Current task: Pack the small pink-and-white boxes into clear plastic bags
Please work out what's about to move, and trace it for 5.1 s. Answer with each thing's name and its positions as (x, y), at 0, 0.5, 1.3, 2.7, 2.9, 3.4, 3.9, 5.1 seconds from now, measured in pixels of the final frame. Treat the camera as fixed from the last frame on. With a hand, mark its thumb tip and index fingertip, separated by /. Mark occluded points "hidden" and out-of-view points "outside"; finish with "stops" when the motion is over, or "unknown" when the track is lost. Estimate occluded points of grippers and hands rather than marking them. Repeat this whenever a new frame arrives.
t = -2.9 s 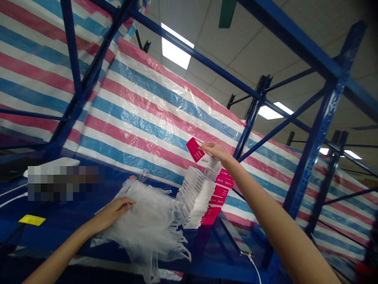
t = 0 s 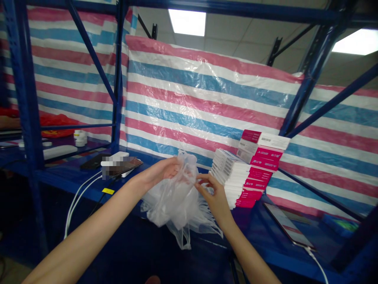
clear plastic bag: (176, 193) (176, 191) (171, 188) (184, 187) (183, 194) (176, 192) (172, 192) (182, 179)
left hand: (184, 163)/(190, 165) (177, 159)/(181, 163) (164, 158)/(164, 161) (184, 197)/(171, 176) (174, 182)/(174, 179) (165, 171)/(167, 169) (168, 174)/(169, 171) (172, 154)/(169, 135)
right hand: (195, 183)/(195, 179) (206, 188)/(202, 186) (199, 194)/(197, 188) (211, 175)/(212, 174) (218, 178)/(220, 176) (201, 185)/(202, 171) (180, 195)/(180, 181) (213, 155)/(207, 153)

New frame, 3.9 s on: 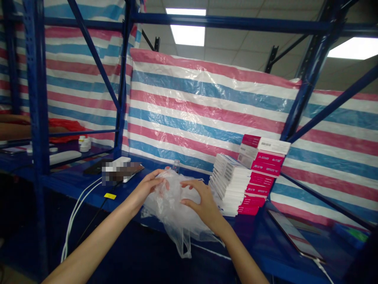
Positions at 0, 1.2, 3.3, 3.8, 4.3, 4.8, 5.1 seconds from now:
clear plastic bag: (172, 197) (183, 185) (175, 194) (172, 194) (171, 193) (172, 196) (172, 198)
left hand: (169, 179)/(170, 176) (172, 159)/(170, 141) (152, 181)/(160, 174) (189, 214)/(196, 211) (178, 206)/(188, 194) (174, 207)/(174, 189) (171, 205)/(172, 187)
right hand: (180, 201)/(181, 186) (213, 160)/(207, 158) unknown

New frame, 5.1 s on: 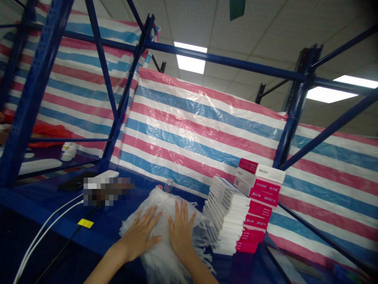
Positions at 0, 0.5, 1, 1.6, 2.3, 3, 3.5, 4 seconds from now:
left hand: (161, 237)/(164, 213) (169, 215)/(174, 205) (166, 211)/(165, 199) (157, 198)/(163, 191) (153, 200)/(161, 197) (154, 202)/(162, 200) stops
right hand: (170, 215)/(176, 202) (170, 219)/(174, 208) (171, 221)/(175, 209) (188, 214)/(184, 207) (191, 225)/(186, 209) (189, 223)/(182, 213) (187, 223)/(179, 215) (186, 224)/(177, 216)

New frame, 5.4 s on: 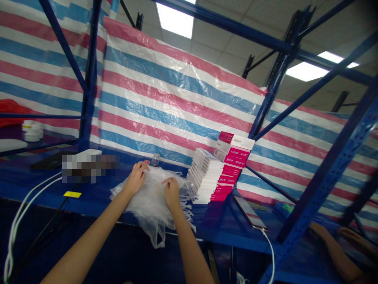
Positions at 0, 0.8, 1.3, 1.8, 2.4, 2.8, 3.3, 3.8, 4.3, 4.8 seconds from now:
clear plastic bag: (152, 192) (153, 191) (153, 191) (162, 193) (151, 191) (156, 192) (155, 194) (153, 190) (158, 193) (162, 193)
left hand: (142, 174)/(150, 171) (142, 175)/(149, 174) (143, 177)/(150, 176) (153, 171)/(158, 172) (166, 218)/(176, 209) (164, 205)/(167, 204) (164, 191)/(165, 195) (145, 176)/(142, 179) (151, 189)/(157, 184) (153, 197)/(158, 195)
right hand: (170, 187)/(162, 183) (170, 185)/(164, 181) (169, 184)/(162, 180) (202, 189)/(195, 187) (231, 132)/(242, 128) (208, 143)/(206, 138) (166, 194)/(162, 183) (175, 176)/(171, 173) (176, 172)/(173, 169) (187, 177)/(179, 164)

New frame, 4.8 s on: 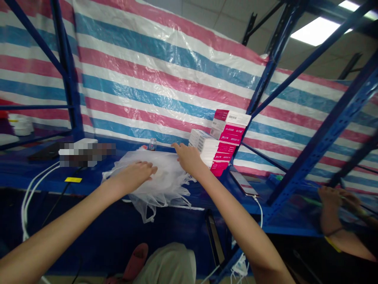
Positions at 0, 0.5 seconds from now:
left hand: (151, 176)/(155, 174) (150, 171)/(155, 166)
right hand: (181, 156)/(173, 144) (145, 170)/(142, 167)

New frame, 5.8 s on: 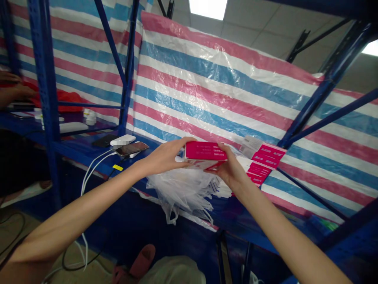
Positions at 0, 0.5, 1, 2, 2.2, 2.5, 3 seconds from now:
small pink-and-white box: (204, 155) (188, 164) (189, 169) (182, 175) stops
clear plastic bag: (180, 181) (180, 181) (178, 182) (181, 172) (184, 172) (186, 170) (189, 175)
left hand: (190, 166)/(196, 139) (181, 170)/(184, 154) (169, 169)/(163, 163) (168, 153)/(170, 141) (171, 154)/(174, 146) (173, 147)/(177, 142) (203, 164)/(210, 155)
right hand: (220, 143)/(213, 146) (197, 178)/(197, 157) (197, 176)/(197, 163) (209, 164)/(201, 155) (220, 163)/(212, 151) (214, 160)/(211, 164) (190, 157)/(185, 154)

